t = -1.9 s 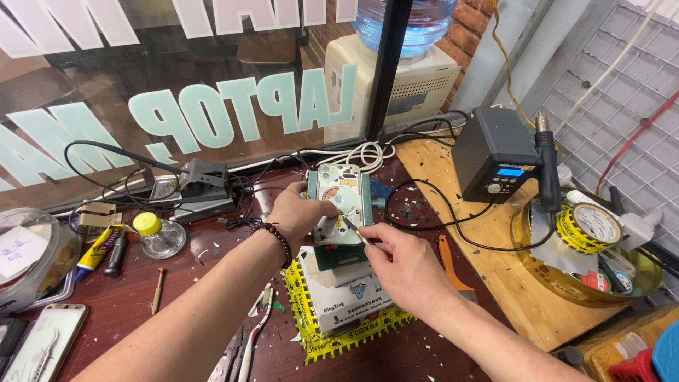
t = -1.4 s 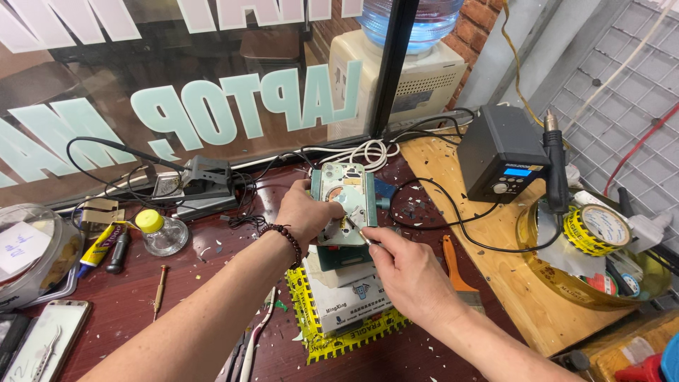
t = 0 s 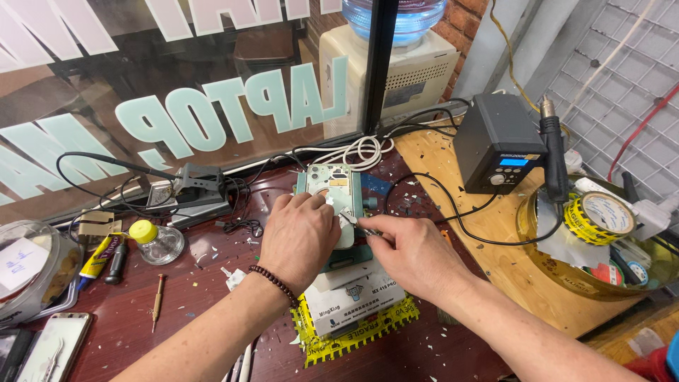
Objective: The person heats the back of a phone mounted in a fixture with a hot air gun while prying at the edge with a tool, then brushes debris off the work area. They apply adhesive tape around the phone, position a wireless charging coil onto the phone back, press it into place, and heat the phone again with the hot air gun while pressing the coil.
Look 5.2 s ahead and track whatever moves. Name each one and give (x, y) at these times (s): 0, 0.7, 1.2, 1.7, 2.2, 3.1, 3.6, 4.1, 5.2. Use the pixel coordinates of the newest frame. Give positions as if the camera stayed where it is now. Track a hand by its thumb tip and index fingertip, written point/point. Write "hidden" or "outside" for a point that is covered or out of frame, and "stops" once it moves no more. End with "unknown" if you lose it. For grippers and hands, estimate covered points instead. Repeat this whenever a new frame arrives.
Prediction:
metal craft knife: (359, 224) (358, 226) (355, 223) (358, 229) (356, 229) (359, 226) (366, 224) (376, 211) (330, 225)
left hand: (337, 224)/(326, 228) (335, 227)/(326, 228) (334, 223)/(327, 222) (330, 211)/(326, 208) (328, 212)/(325, 209) (325, 199)/(324, 200) (271, 210)/(275, 217) (241, 258)/(240, 255) (327, 208)/(307, 180)
right hand: (372, 239)/(365, 226) (371, 239)/(362, 225) (374, 238)/(362, 228) (373, 241)/(358, 224) (374, 241)/(354, 227) (375, 237)/(363, 225) (377, 237)/(367, 221) (382, 225)/(375, 203) (329, 244)/(334, 226)

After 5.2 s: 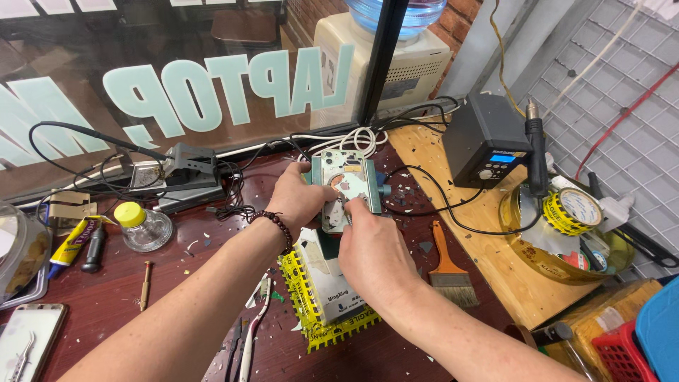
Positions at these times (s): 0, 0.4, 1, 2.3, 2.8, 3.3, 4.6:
metal craft knife: (346, 210) (356, 215) (364, 199) (366, 208) (365, 206) (367, 196) (372, 191)
back glass shard: (354, 186) (353, 185) hidden hidden (350, 143) (270, 334) (270, 334)
left hand: (335, 195)/(312, 167) (336, 193)/(312, 164) (334, 194)/(311, 165) (354, 169)/(354, 163) (344, 141)/(345, 143) (259, 226)/(254, 221) (342, 179)/(342, 174)
right hand: (347, 228)/(349, 212) (356, 225)/(356, 207) (366, 209)/(368, 192) (376, 224)/(366, 210) (372, 224)/(364, 210) (375, 208)/(366, 193) (384, 201)/(372, 190)

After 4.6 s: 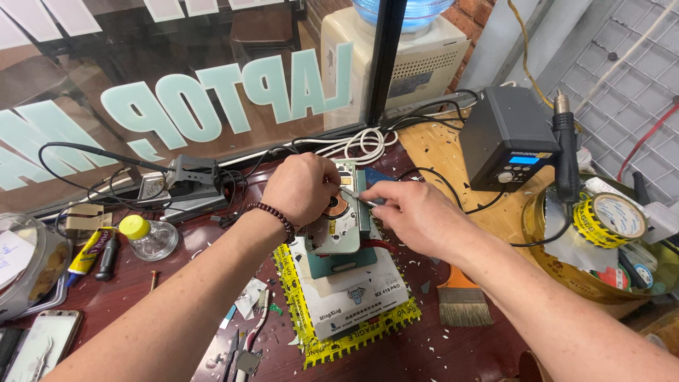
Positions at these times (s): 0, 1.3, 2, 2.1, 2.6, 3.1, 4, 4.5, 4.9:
metal craft knife: (367, 203) (364, 202) (366, 204) (365, 203) (363, 200) (394, 179) (361, 221) (352, 212) (357, 213)
left hand: (335, 190)/(336, 184) (336, 186)/(338, 186) (327, 179)/(326, 179) (327, 179)/(326, 177) (254, 176)/(257, 175) (174, 284)/(173, 267) (337, 193)/(340, 186) (339, 200)/(341, 192) (341, 199)/(340, 190)
right hand: (379, 214)/(368, 201) (373, 209)/(367, 204) (374, 212)/(368, 204) (373, 212)/(367, 204) (366, 207)/(361, 198) (383, 186)/(390, 199) (364, 235)/(361, 216) (354, 225)/(353, 211) (356, 222)/(358, 207)

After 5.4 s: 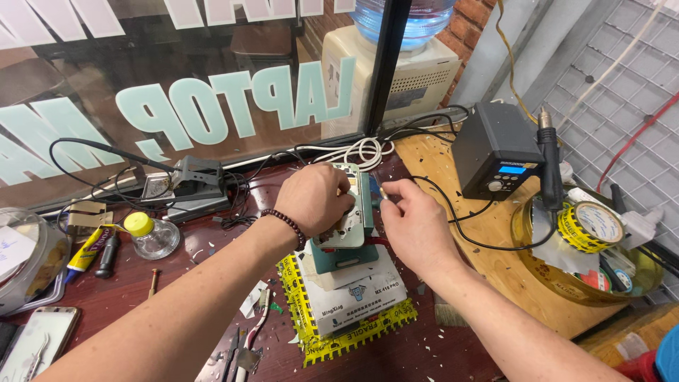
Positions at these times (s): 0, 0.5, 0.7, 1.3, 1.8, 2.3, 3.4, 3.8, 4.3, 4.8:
metal craft knife: (385, 196) (382, 214) (379, 213) (361, 214) (357, 209) (393, 232) (404, 199) (397, 202) (588, 173) (573, 170)
left hand: (347, 200)/(339, 202) (321, 158)/(319, 162) (253, 195)/(249, 187) (339, 196)/(335, 187) (345, 204)/(343, 198) (346, 203)/(342, 199) (222, 238)/(211, 238) (249, 234)/(256, 213) (305, 176)/(304, 158) (331, 171)/(337, 165)
right hand: (384, 202)/(385, 189) (382, 223)/(380, 208) (380, 223)/(378, 209) (364, 220)/(360, 207) (364, 215)/(358, 207) (381, 202)/(371, 198) (403, 208)/(395, 222) (397, 213)/(386, 210) (564, 174)/(567, 183) (534, 172)/(540, 174)

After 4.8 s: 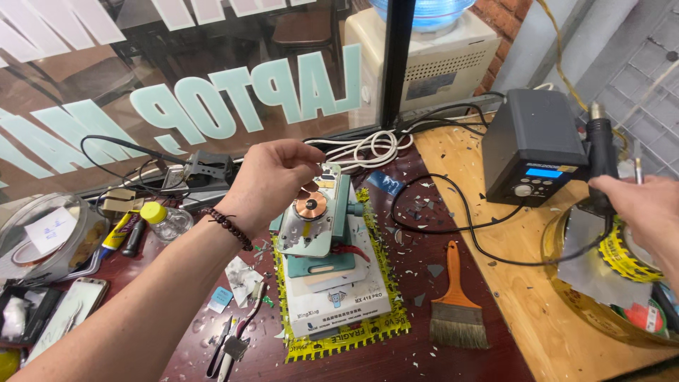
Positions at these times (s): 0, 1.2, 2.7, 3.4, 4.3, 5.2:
metal craft knife: (639, 173) (405, 196) (398, 242) (369, 233) (368, 223) (363, 228)
black hot air gun: (602, 159) (220, 193) (245, 203) (243, 115) (266, 85) (274, 92)
mint green phone: (312, 212) (327, 208) (327, 209) (314, 210) stops
teal phone clamp fixture: (317, 246) (328, 243) (331, 241) (316, 244) stops
left hand: (312, 172)/(322, 165) (269, 200)/(272, 188) (295, 214)/(289, 202) (278, 110)/(284, 117) (316, 115)/(312, 93) (309, 110)/(308, 93)
right hand: (581, 174)/(591, 177) (381, 209)/(383, 210) (376, 251)/(392, 266) (377, 247)/(372, 231) (372, 235)/(371, 224) (369, 238)/(361, 226)

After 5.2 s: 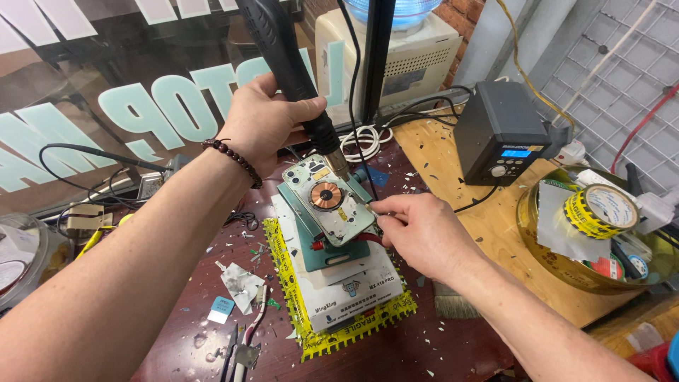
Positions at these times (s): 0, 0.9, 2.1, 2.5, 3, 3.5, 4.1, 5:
metal craft knife: (375, 212) (369, 208) (361, 202) (360, 201) (366, 199) (358, 200) stops
black hot air gun: (297, 83) (296, 79) (304, 82) (305, 86) (292, 69) (295, 81) (296, 77) (302, 88)
left hand: (321, 101)/(315, 86) (324, 107)/(318, 91) (329, 110)/(323, 94) (329, 113)/(321, 96) (319, 93)/(311, 74) (321, 106)/(313, 92) (325, 105)/(319, 91) (325, 110)/(317, 93)
right hand: (382, 220)/(371, 211) (375, 218)/(366, 208) (371, 212)/(367, 207) (373, 216)/(367, 210) (377, 210)/(369, 204) (367, 209)/(361, 206) stops

